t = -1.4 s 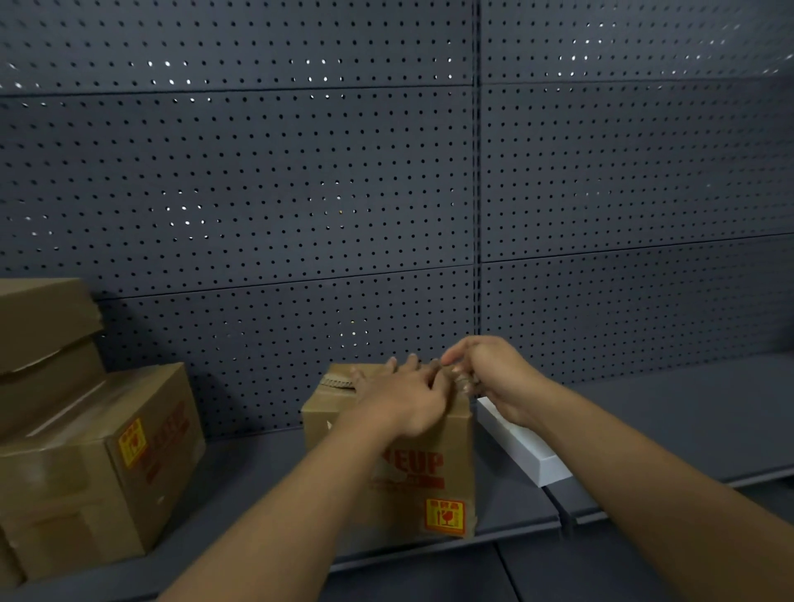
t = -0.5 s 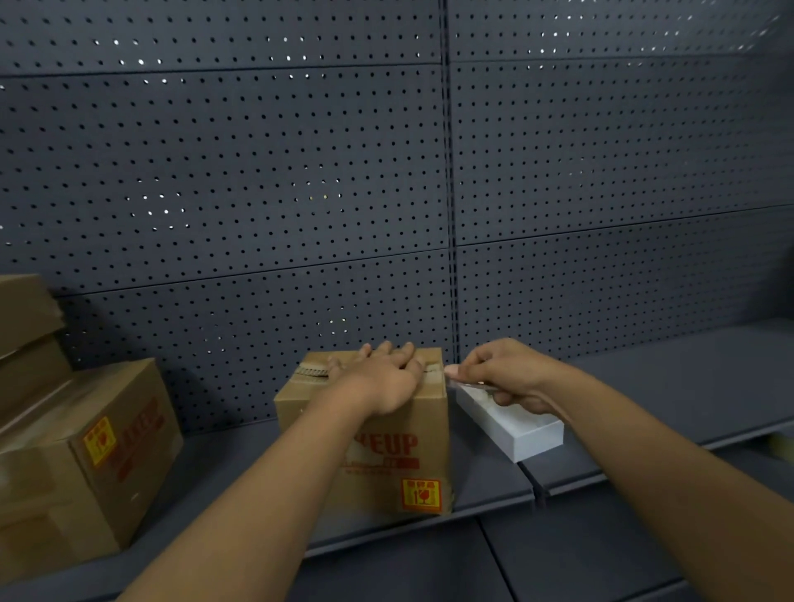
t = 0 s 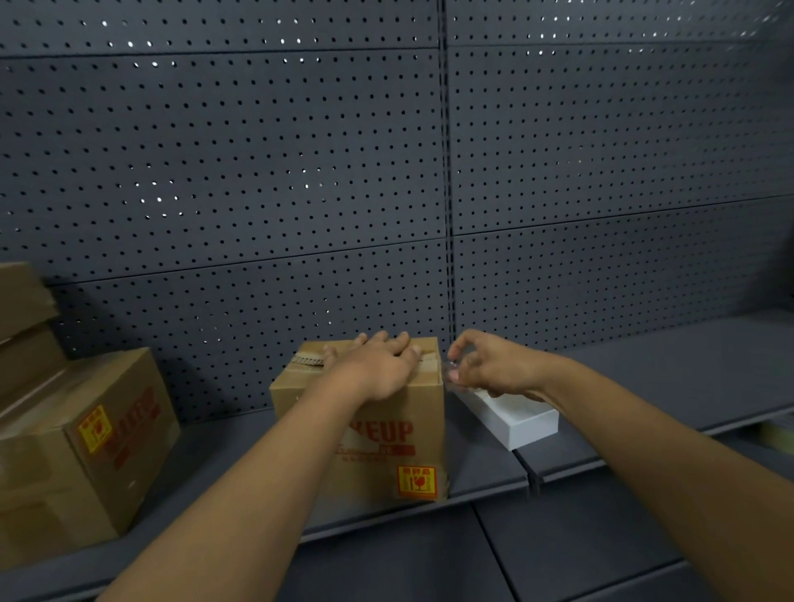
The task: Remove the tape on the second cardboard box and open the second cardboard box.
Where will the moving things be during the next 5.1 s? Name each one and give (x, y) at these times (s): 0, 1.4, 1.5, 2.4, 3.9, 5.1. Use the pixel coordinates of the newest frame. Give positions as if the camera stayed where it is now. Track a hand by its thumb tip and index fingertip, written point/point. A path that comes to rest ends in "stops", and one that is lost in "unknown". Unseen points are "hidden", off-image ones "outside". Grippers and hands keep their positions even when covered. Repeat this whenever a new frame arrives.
brown MAKEUP cardboard box with torn print: (365, 425) (368, 424) (368, 424) (367, 422) (362, 425) (363, 406)
strip of clear packing tape: (449, 369) (405, 302) (414, 310) (491, 371) hidden hidden
left hand: (416, 343)/(405, 328) (383, 306)/(387, 297) (382, 310)/(390, 293) (419, 338)/(423, 333) (323, 349)/(324, 364) (330, 395)/(344, 378)
right hand: (449, 379)/(452, 364) (445, 314)/(423, 291) (452, 293)/(427, 288) (498, 359)/(500, 362) (381, 358)/(403, 361) (396, 360)/(371, 355)

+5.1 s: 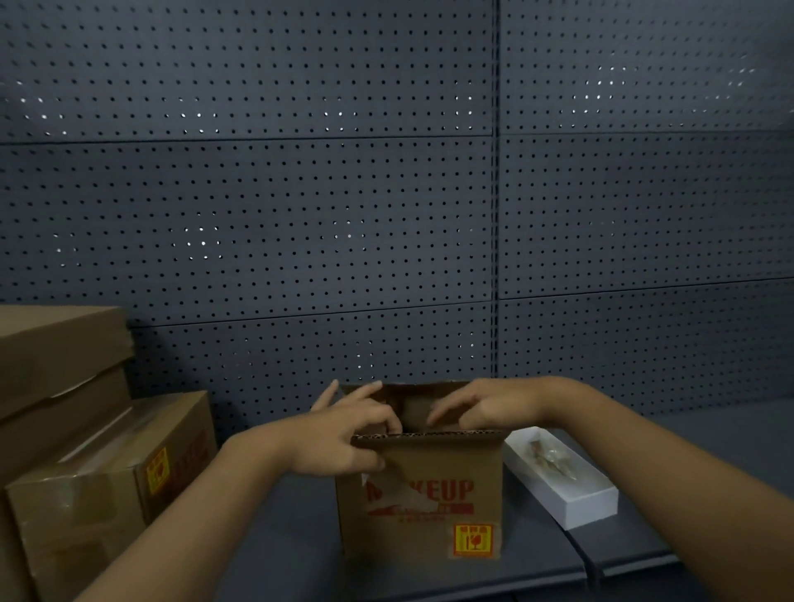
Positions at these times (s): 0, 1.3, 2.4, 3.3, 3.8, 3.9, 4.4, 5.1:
brown MAKEUP cardboard box with torn print: (419, 474) (408, 464) (403, 452) (398, 459) (398, 455) (396, 457) (397, 455) (400, 437)
left hand: (387, 459)/(400, 443) (387, 443)/(332, 409) (357, 452)/(318, 441) (419, 398)/(425, 373) (442, 442)/(423, 371) (442, 442)/(424, 371) (442, 442)/(422, 371) (429, 428)/(415, 392)
right hand: (452, 428)/(424, 420) (495, 355)/(461, 386) (454, 410)/(480, 387) (441, 396)/(429, 418) (489, 352)/(449, 377) (503, 380)/(457, 395) (465, 430)/(449, 460) (493, 393)/(485, 401)

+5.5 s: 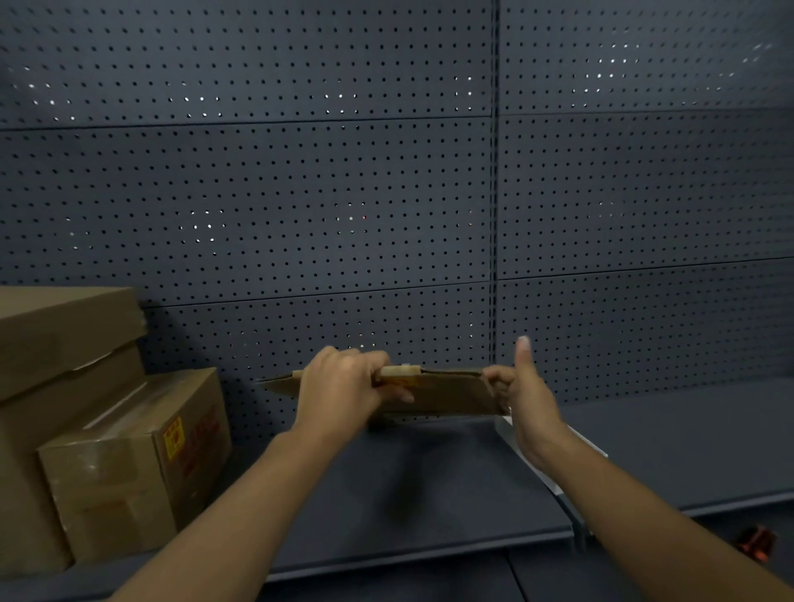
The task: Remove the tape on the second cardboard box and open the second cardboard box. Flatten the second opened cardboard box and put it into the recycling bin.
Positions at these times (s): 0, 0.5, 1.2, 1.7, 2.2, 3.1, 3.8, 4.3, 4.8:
brown MAKEUP cardboard box with torn print: (397, 391) (396, 435) (378, 442) (397, 482) (407, 493) (543, 511) outside outside outside
left hand: (418, 395)/(376, 389) (367, 434)/(365, 418) (243, 399)/(275, 399) (318, 457)/(306, 443) (328, 459)/(316, 456) (445, 437)/(405, 400) outside outside outside
right hand: (510, 343)/(465, 385) (463, 388)/(485, 414) (469, 410)/(478, 422) (465, 436)/(469, 448) (475, 456)/(482, 465) (688, 500)/(679, 504) outside unknown

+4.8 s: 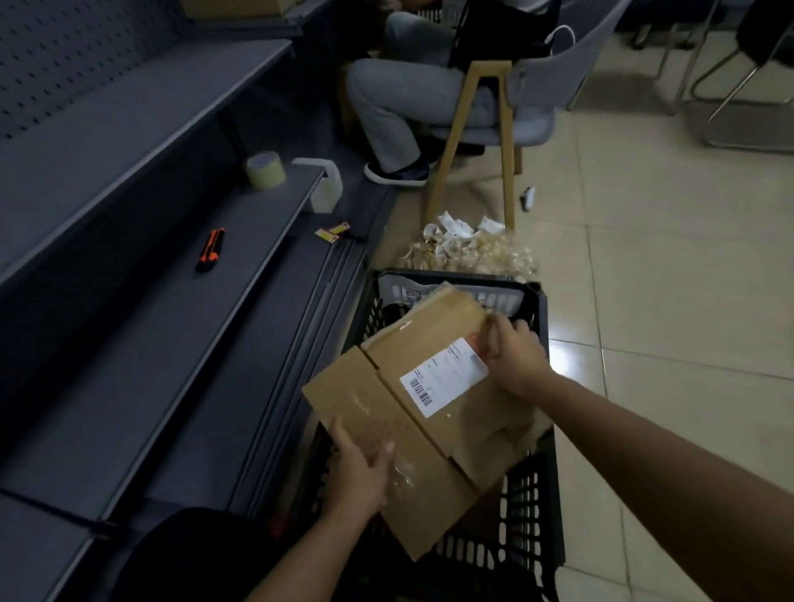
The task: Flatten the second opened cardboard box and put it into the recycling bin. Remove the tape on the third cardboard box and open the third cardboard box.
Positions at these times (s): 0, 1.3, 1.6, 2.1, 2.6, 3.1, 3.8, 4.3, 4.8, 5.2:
brown MAKEUP cardboard box with torn print: (428, 410) (438, 411) (435, 402) (426, 396) (437, 412) (439, 430) (439, 438) (440, 438) (426, 437) (426, 437)
left hand: (392, 439)/(339, 407) (387, 348)/(373, 361) (368, 340)/(361, 359) (361, 339)/(345, 362) (379, 395)/(366, 369) (388, 423)/(382, 381) (397, 455)/(399, 405) (390, 445)/(398, 412) (381, 394)/(373, 366) (307, 386)/(289, 340)
right hand: (474, 356)/(490, 318) (490, 320)/(496, 325) (516, 298)/(518, 310) (492, 354)/(485, 358) (488, 380)/(503, 387) (483, 422)/(496, 425) (460, 445)/(486, 404) (471, 426)/(489, 407) (447, 402)/(451, 368) (408, 373)/(408, 333)

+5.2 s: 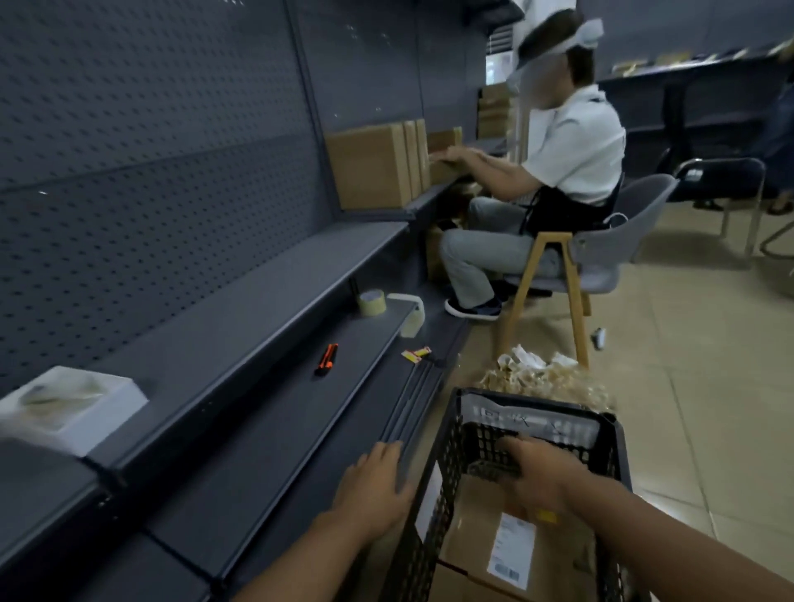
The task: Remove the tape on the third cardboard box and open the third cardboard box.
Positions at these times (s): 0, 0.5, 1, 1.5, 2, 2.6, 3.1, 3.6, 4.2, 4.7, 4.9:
left hand: (415, 472)/(401, 432) (255, 425)/(249, 372) outside unknown
right hand: (497, 474)/(495, 441) (374, 406)/(368, 372) (107, 417)/(101, 375) outside unknown

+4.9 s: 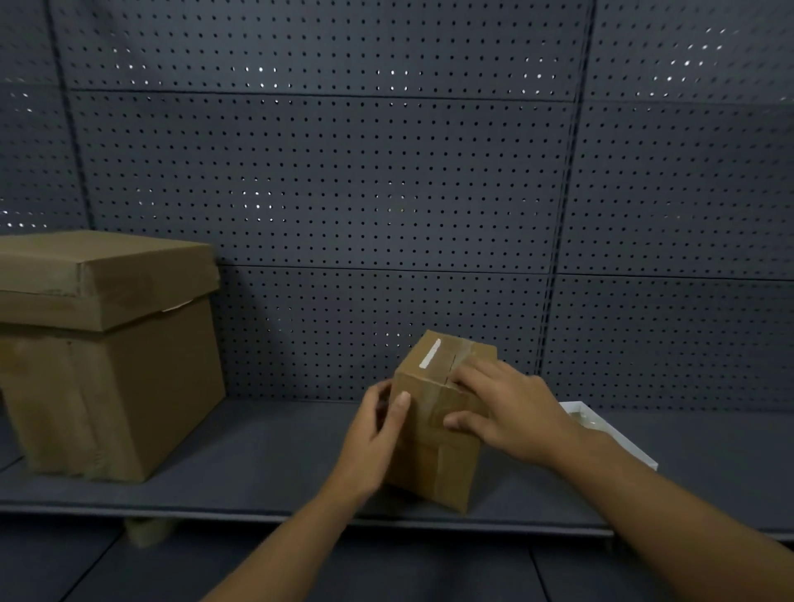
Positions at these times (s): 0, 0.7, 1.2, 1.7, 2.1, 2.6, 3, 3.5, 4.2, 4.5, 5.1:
left hand: (405, 395)/(406, 382) (440, 330)/(436, 338) (435, 328)/(442, 335) (439, 341)/(434, 338) (433, 333)/(434, 332) stops
right hand: (444, 418)/(448, 382) (467, 344)/(497, 375) (453, 349)/(458, 351) (457, 351)/(462, 351) (457, 343)/(471, 342) (446, 343)/(455, 341) (452, 354)/(454, 334) (446, 329)/(472, 348) (452, 344)/(466, 345) (461, 332)/(469, 338) (453, 321)/(480, 342)

